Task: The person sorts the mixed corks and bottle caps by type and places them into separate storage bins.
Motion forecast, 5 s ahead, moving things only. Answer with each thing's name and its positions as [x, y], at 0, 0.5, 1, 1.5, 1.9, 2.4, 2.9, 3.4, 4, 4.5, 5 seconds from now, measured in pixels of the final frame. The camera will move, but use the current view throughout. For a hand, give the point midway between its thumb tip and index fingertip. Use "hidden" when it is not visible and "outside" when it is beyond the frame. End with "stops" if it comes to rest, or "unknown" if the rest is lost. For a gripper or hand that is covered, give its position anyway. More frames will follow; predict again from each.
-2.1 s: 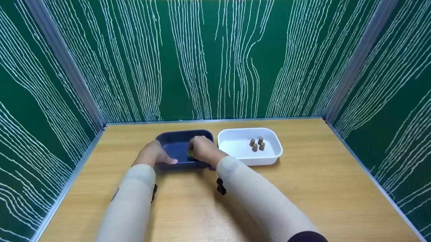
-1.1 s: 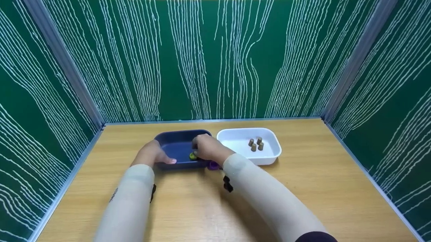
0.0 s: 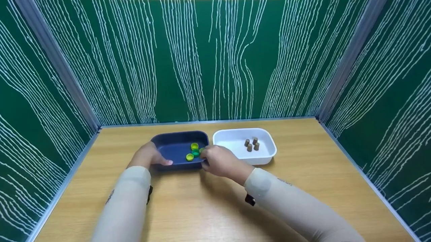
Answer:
purple bottle cap: [208, 168] [207, 168] hidden hidden hidden hidden [204, 170] [201, 155] [194, 154] hidden hidden
right hand: [210, 160] [214, 166] [215, 167] [217, 169] [216, 171] [216, 172] [211, 171] [208, 155] [202, 150] stops

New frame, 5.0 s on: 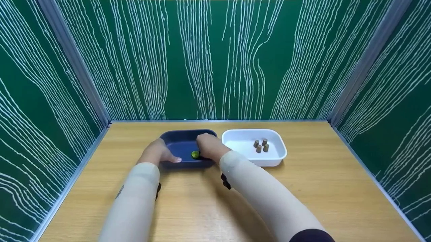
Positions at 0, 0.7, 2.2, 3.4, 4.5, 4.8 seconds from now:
brown cork: [226, 168] [226, 168] hidden hidden [230, 162] [236, 149]
right hand: [209, 149] [211, 145] [234, 170] [234, 175] [237, 163] [244, 149]

